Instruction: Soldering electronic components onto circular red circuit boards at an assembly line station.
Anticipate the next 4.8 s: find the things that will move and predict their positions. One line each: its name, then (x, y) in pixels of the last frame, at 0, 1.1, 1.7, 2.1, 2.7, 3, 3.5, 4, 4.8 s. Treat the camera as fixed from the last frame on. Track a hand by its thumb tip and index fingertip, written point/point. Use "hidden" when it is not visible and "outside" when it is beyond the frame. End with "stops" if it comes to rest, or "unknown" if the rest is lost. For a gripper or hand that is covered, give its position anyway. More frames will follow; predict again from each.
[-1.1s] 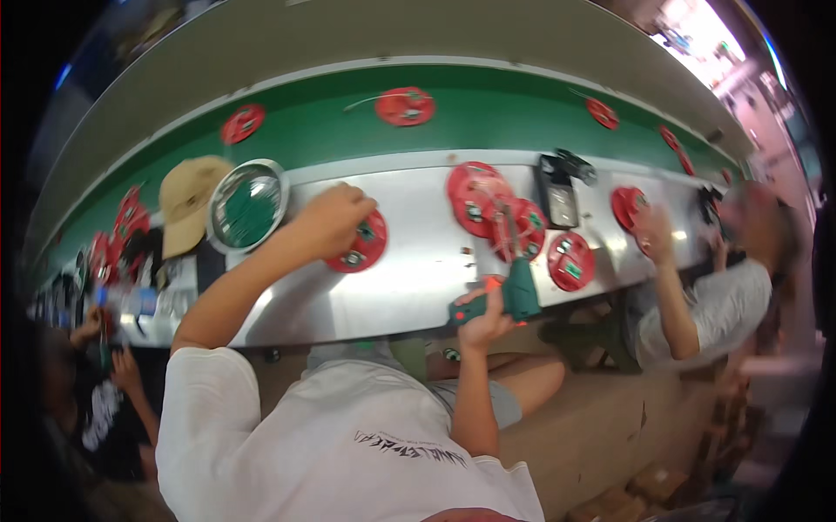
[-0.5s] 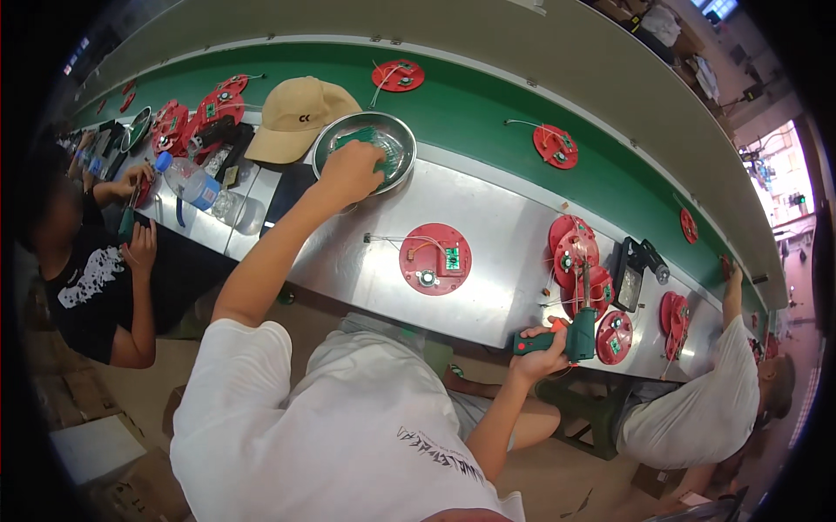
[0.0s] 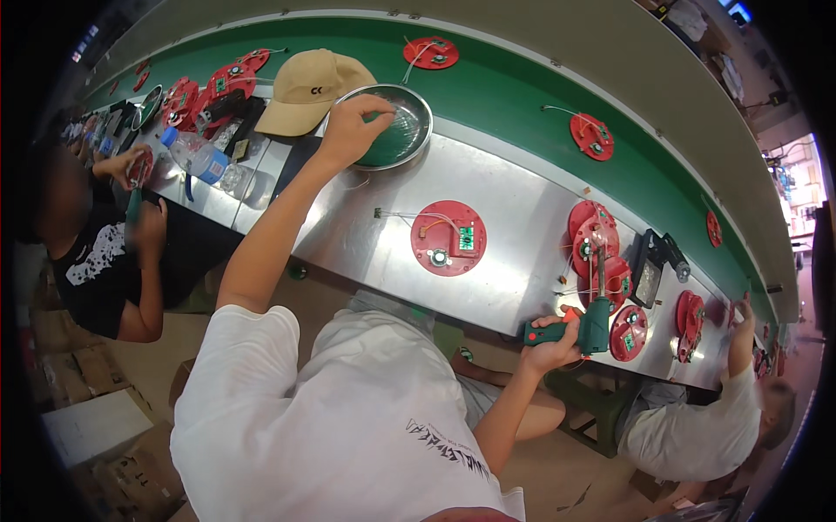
green soldering gun: (594, 324) (522, 321) (531, 317) (540, 325) (526, 328) (530, 326) (557, 331) (583, 309) (580, 339)
red circular board with wires: (448, 238) (448, 238) (448, 238) (448, 238) (448, 238) (448, 238) (448, 238) (458, 232) (508, 93)
red circular board with wires: (431, 52) (431, 52) (431, 52) (431, 52) (431, 52) (431, 52) (431, 52) (431, 52) (578, 118)
thin green wire: (396, 115) (461, 239) (461, 242) (460, 242) (459, 244) (460, 244) (456, 244) hidden hidden
left hand: (390, 117)/(390, 112) (454, 244)/(455, 242) (454, 243)/(455, 239) (453, 244)/(454, 239) (450, 251)/(448, 249) (451, 253)/(448, 252) (446, 252)/(448, 250) (452, 256)/(462, 227) (568, 108)/(561, 104)
right hand: (580, 319)/(571, 309) (503, 334)/(508, 317) (510, 331)/(515, 308) (515, 337)/(522, 318) (499, 341)/(507, 325) (507, 340)/(511, 322) (531, 343)/(538, 321) (572, 315)/(561, 300) (565, 332)/(569, 318)

